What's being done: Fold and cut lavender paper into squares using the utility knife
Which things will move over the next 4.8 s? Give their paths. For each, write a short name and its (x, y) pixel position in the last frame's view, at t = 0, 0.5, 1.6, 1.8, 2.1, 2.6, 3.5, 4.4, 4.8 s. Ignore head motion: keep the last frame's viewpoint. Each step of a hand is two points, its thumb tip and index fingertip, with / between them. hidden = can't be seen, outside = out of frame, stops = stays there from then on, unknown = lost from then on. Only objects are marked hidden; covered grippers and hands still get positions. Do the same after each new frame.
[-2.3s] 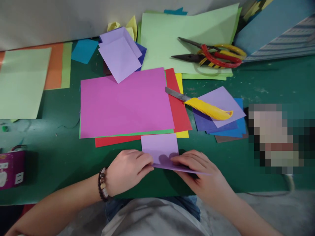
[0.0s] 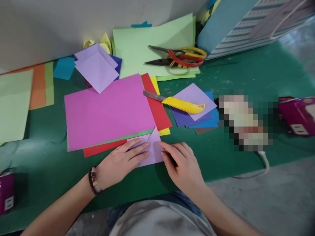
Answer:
left hand: (140, 163)/(149, 154) (140, 162)/(151, 151) (134, 157)/(149, 152) (133, 157)/(149, 151) (133, 157)/(149, 151) (135, 157)/(149, 152) (144, 163)/(148, 150) stops
right hand: (164, 154)/(158, 144) (166, 153)/(156, 141) (152, 133)/(154, 133) (152, 136)/(154, 133) (153, 132)/(155, 133) (153, 133)/(153, 132) (154, 151)/(158, 151) (164, 160)/(170, 163) (164, 159)/(163, 164)

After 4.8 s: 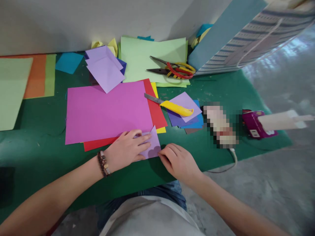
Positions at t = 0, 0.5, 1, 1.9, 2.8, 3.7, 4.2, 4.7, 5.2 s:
left hand: (145, 157)/(150, 146) (146, 157)/(150, 146) (145, 150)/(149, 148) (142, 159)/(151, 146) (143, 157)/(151, 145) (143, 157)/(151, 146) (141, 149)/(150, 148) (142, 149)/(151, 146) (142, 158)/(151, 145)
right hand: (162, 153)/(160, 157) (156, 155)/(156, 162) (146, 158)/(148, 164) (169, 154)/(170, 152) (163, 155)/(165, 162) (161, 156)/(163, 161) (149, 158)/(150, 165) (134, 164)/(135, 170) (163, 156)/(164, 160)

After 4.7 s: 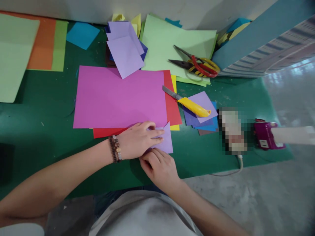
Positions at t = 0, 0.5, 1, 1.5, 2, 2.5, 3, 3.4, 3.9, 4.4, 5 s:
lavender paper sheet: (162, 140) (162, 140) (162, 140) (161, 141) (163, 141) (188, 175) (183, 168) (179, 167) (192, 161) (161, 118) (168, 122)
yellow utility knife: (188, 104) (188, 104) (188, 104) (188, 104) (188, 104) (188, 104) (188, 104) (188, 104) (188, 104) (185, 99) (194, 96)
left hand: (154, 143)/(162, 141) (152, 152)/(163, 140) (152, 152)/(163, 140) (151, 144)/(164, 141) (156, 153)/(164, 140) (190, 200)/(199, 195) (170, 180)/(182, 185) (158, 172)/(174, 171) (166, 158)/(144, 119) (176, 128)/(163, 115) (169, 119)/(172, 116)
right hand: (144, 157)/(145, 164) (174, 152)/(175, 157) (171, 152)/(172, 159) (163, 153)/(163, 160) (165, 154)/(164, 150) (190, 165)/(194, 162) (194, 163)/(187, 156) (191, 163)/(185, 157) (201, 150)/(189, 144) (193, 104)/(189, 101) (179, 109)/(173, 104)

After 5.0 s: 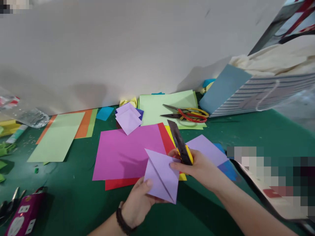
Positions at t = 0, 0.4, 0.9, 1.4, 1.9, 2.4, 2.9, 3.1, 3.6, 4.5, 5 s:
lavender paper sheet: (161, 176) (163, 183) (133, 162) (136, 163) (137, 164) (138, 166) (154, 208) (155, 203) (157, 204) (160, 209) (160, 209)
yellow utility knife: (183, 149) (180, 158) (179, 168) (179, 166) (180, 165) (184, 167) (210, 221) (208, 221) (204, 221) (217, 235) (212, 234)
left hand: (152, 177)/(164, 171) (167, 180)/(166, 172) (133, 159)/(136, 158) (139, 160)/(133, 152) (138, 159)/(135, 153) (141, 164)/(135, 156) outside (164, 234)/(171, 203) (167, 230)/(169, 200) outside/(172, 207) outside/(169, 204)
right hand: (169, 164)/(168, 156) (169, 167)/(166, 161) (178, 170)/(173, 159) (175, 166)/(172, 158) (175, 165)/(173, 157) (182, 170)/(176, 159) (215, 226)/(193, 213) (223, 232)/(193, 213) (215, 230)/(188, 210) outside/(202, 225) outside/(196, 221)

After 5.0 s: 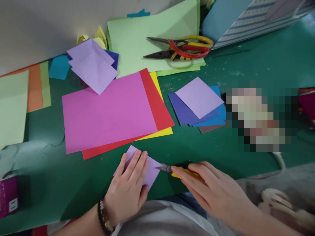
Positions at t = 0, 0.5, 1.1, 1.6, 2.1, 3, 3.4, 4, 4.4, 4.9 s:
lavender paper sheet: (140, 167) (140, 167) (147, 171) (146, 170) (144, 168) (152, 173) (152, 173) (152, 173) (156, 177) (156, 177)
yellow utility knife: (187, 174) (189, 171) (195, 176) (196, 178) (199, 183) (186, 176) (186, 176) (191, 174) (188, 176) (188, 174)
left hand: (149, 185)/(149, 161) (149, 185)/(150, 160) (153, 189)/(157, 165) (158, 175)/(157, 164) (157, 175)/(156, 165) (155, 178)/(154, 161) (154, 179)/(154, 161) (153, 178)/(155, 161) (158, 185)/(155, 162) (157, 185)/(154, 162)
right hand: (191, 179)/(174, 169) (191, 174)/(175, 166) (198, 178)/(181, 171) (200, 181)/(182, 173) (200, 187)/(184, 178) (185, 181)/(173, 168) (187, 180)/(174, 168) (195, 179)/(181, 169) (187, 179)/(174, 169) (191, 179)/(177, 167)

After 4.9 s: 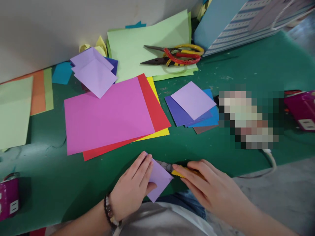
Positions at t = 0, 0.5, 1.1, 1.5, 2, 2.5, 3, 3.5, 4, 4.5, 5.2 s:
lavender paper sheet: (154, 177) (155, 177) (154, 178) (153, 178) (153, 179) (153, 180) (126, 222) stops
lavender paper square with diagonal crease: hidden hidden hidden hidden hidden hidden (129, 162) (124, 143) (127, 151) (134, 147) (85, 83)
yellow utility knife: (185, 173) (181, 171) (183, 170) (183, 170) (178, 169) (182, 161) (177, 147) (171, 148) stops
left hand: (156, 185)/(153, 162) (155, 184)/(153, 163) (156, 185)/(153, 163) (155, 186)/(151, 167) (156, 187)/(151, 167) (155, 185)/(151, 167) (117, 160)/(125, 165) (112, 136)/(112, 130) (127, 157)/(121, 128) (118, 145)/(125, 132) (71, 68)/(66, 61)
right hand: (187, 178)/(174, 167) (182, 175)/(169, 166) (184, 173)/(172, 164) (182, 174)/(170, 163) (178, 173)/(165, 162) (182, 165)/(171, 154) (158, 157)/(150, 144) (135, 140)/(149, 147) (133, 179)/(145, 161) (147, 123)/(158, 127) (145, 121)/(142, 108)

